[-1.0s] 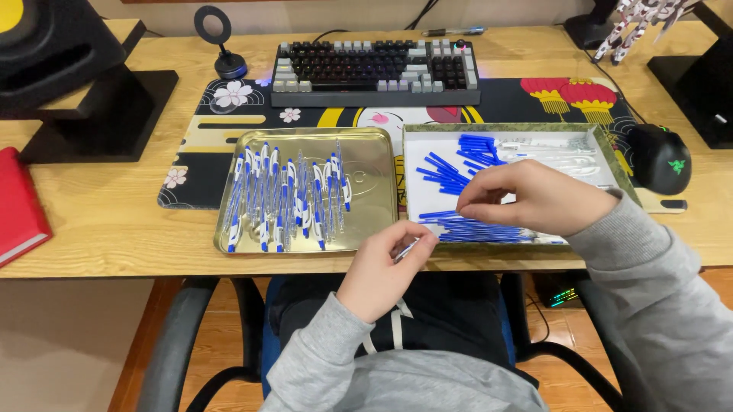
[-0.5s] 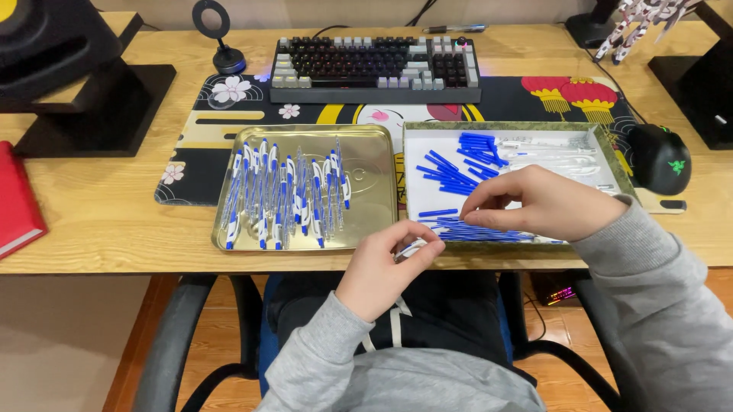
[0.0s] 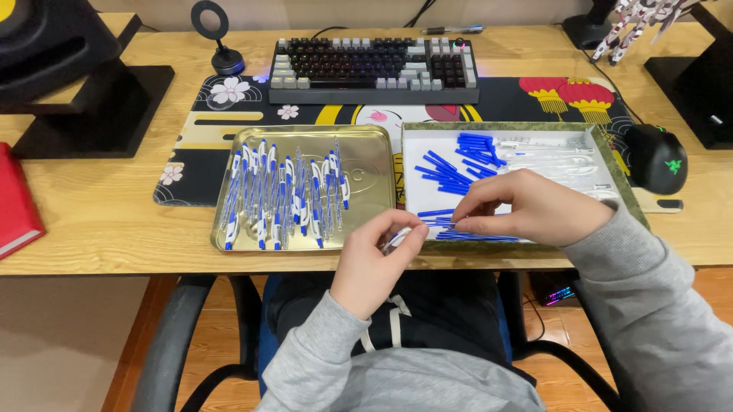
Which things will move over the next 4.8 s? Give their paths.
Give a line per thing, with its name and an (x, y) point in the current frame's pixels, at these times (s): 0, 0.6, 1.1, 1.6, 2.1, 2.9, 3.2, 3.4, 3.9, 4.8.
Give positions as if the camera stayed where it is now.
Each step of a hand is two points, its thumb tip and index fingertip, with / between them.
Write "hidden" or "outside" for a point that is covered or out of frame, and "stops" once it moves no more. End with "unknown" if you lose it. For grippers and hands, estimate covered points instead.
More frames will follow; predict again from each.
clear pen barrel with white clip: (396, 239) (406, 241) (397, 238) (396, 237) (396, 240) (399, 243) (393, 240) (402, 235) (406, 234) (410, 226)
thin blue ink refill: hidden (464, 189) (448, 203) hidden hidden hidden hidden hidden hidden hidden
blue pen end plug: hidden hidden hidden hidden hidden (438, 185) (424, 220) (422, 219) (426, 220) hidden
left hand: (423, 230)/(422, 231) (428, 237)/(431, 229) (421, 228)/(426, 223) (422, 228)/(420, 224) (422, 230)/(420, 230) (424, 230)/(428, 227) (414, 224)/(421, 217) (422, 230)/(424, 216) (424, 233)/(425, 219) (409, 216)/(411, 215)
right hand: (461, 229)/(454, 227) (466, 189)/(468, 167) (457, 191)/(447, 192) (433, 180)/(431, 161) (446, 170)/(441, 168) (444, 191)/(429, 177) (433, 221)/(422, 210) (435, 222)/(422, 207) (435, 222)/(428, 212) (417, 224)/(403, 218)

